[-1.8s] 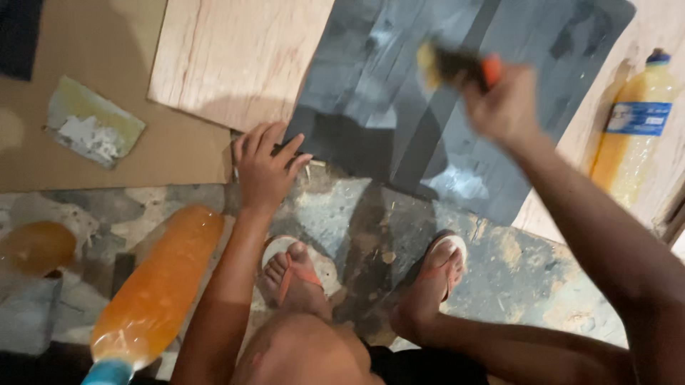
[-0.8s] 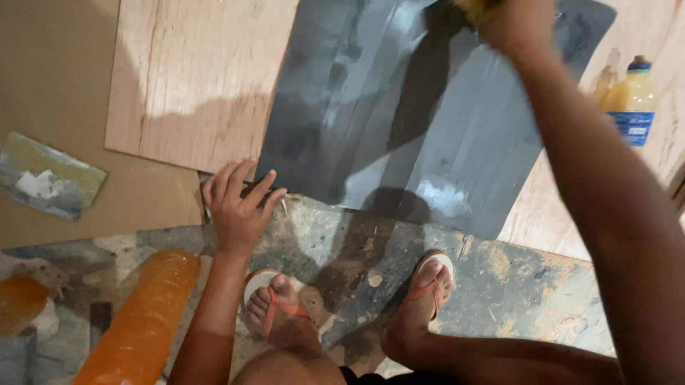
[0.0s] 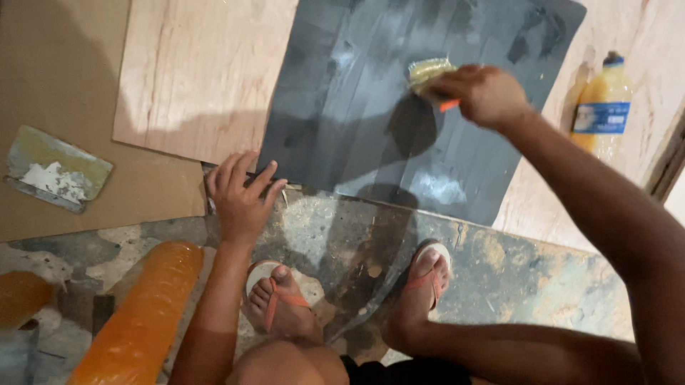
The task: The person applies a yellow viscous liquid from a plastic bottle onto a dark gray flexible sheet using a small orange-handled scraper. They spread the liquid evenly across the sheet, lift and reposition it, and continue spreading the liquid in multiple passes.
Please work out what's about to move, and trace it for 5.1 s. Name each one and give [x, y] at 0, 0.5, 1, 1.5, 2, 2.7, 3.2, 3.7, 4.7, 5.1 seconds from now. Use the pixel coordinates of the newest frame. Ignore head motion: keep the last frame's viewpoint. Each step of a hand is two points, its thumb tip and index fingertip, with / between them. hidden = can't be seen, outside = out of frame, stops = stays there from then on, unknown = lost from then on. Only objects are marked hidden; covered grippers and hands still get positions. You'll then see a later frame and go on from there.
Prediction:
orange-handled scraper: [437, 86] [428, 66] [426, 66] [410, 68] [403, 61] [445, 58] [441, 55] [451, 34] [404, 37] [392, 98]
dark gray flexible sheet: [412, 91] [402, 107] [400, 100] [386, 104] [385, 105] [384, 100] [385, 85] stops
left hand: [284, 175]/[274, 164] [280, 176]/[274, 166] [282, 176]/[270, 167] [260, 176]/[250, 168] [262, 175]/[252, 161] [248, 169]/[236, 156] [294, 188]/[305, 175] [357, 190]/[365, 173] [360, 194]/[364, 185] [362, 196]/[365, 184]
right hand: [464, 87]/[436, 79] [456, 70]/[459, 75] [451, 74]/[448, 67] [437, 88]/[429, 77] [430, 72]/[436, 75] [470, 62]/[450, 49] [473, 57]/[453, 45] [479, 36]/[466, 30] [424, 42]/[422, 41] [415, 90]/[388, 84]

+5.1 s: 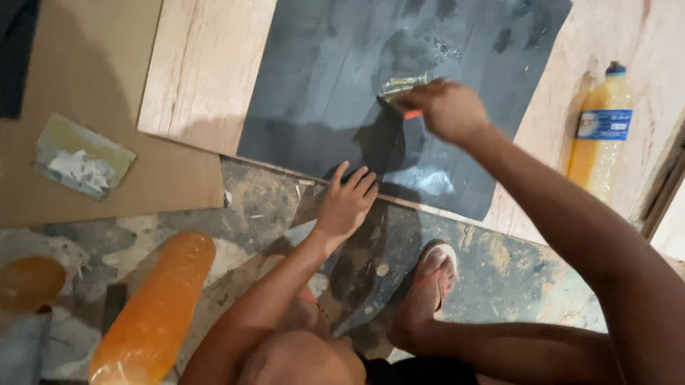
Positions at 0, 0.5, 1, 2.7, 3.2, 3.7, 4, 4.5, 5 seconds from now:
orange-handled scraper: [405, 101] [397, 90] [381, 132] hidden hidden outside outside outside [205, 25]
left hand: [372, 194]/[376, 184] [369, 191]/[373, 186] [363, 199]/[364, 188] [258, 112]/[222, 97] [264, 88]/[267, 109] outside outside [179, 66]/[168, 66] [171, 74]/[170, 66]
right hand: [427, 93]/[401, 87] [410, 87]/[403, 86] [399, 143]/[382, 132] unknown

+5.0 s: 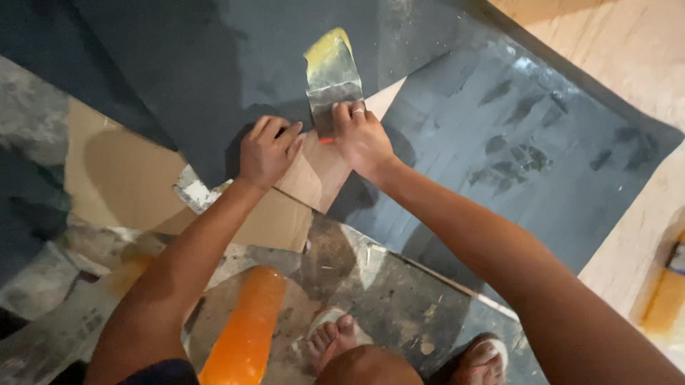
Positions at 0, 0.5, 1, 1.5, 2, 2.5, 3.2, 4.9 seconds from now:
orange-handled scraper: [334, 102] [581, 104] [581, 296] [658, 331] outside hidden hidden hidden
dark gray flexible sheet: [508, 160] [508, 160] [501, 172] [532, 191] outside hidden hidden hidden
dark gray flexible sheet: [252, 64] [247, 70] [258, 1] stops
left hand: [297, 135]/[298, 129] [320, 149]/[316, 133] [381, 160]/[364, 176] [431, 178]/[410, 151] outside unknown
right hand: [341, 129]/[337, 110] [572, 111]/[574, 115] [586, 263]/[578, 277] [645, 291]/[632, 283] outside unknown

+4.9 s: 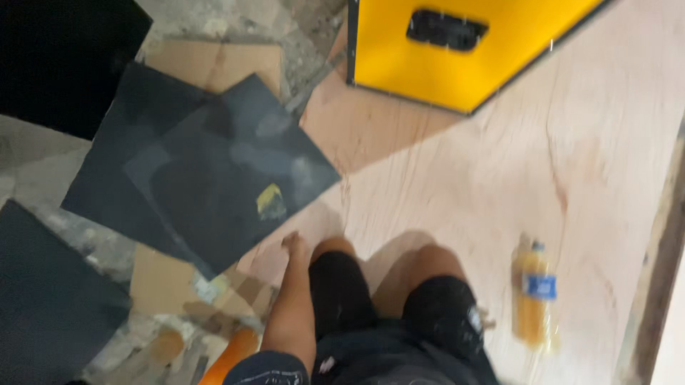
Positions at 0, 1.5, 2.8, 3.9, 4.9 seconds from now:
orange-handled scraper: hidden [467, 300] [465, 362] [451, 370] [389, 301]
dark gray flexible sheet: [233, 173] [225, 148] [386, 222] [386, 241] [389, 240]
left hand: [299, 230]/[298, 226] [291, 319]/[293, 316] [352, 317]/[358, 304] [365, 320]/[369, 297] [364, 319]/[368, 295]

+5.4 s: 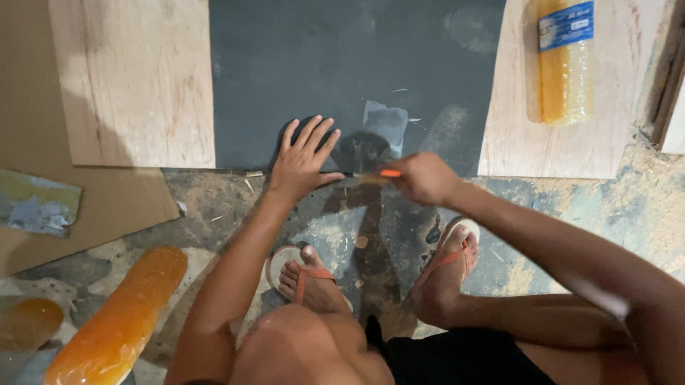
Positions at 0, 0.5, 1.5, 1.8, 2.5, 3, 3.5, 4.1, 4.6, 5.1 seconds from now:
orange-handled scraper: [377, 174] outside outside outside outside outside outside outside [485, 53] [477, 121]
left hand: [341, 177]/[337, 134] [350, 81]/[350, 50] [398, 9]/outside [399, 8]/outside [398, 8]/outside [398, 7]/outside [396, 10]/outside [399, 8]/outside [398, 13]/outside [396, 15]/outside
right hand: [401, 178]/[386, 174] outside outside outside outside outside outside outside [514, 55]/[491, 48] [494, 121]/[476, 118]

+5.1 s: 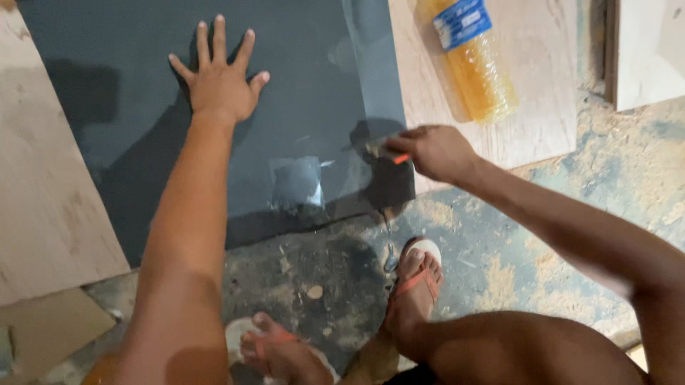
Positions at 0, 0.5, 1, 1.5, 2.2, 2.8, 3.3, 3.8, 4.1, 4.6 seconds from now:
orange-handled scraper: [387, 151] [387, 162] [409, 188] [360, 85] outside outside outside outside outside outside
left hand: [265, 70]/[250, 28] [266, 71]/[250, 29] [265, 69]/[250, 28] [257, 69]/[239, 24] [253, 71]/[235, 25] [253, 71]/[232, 21] [243, 68]/[230, 33] [239, 72]/[232, 59] [231, 72]/[230, 65] [214, 70]/[212, 74]
right hand: [404, 148]/[386, 148] [410, 158]/[383, 156] [430, 185]/[401, 186] unknown

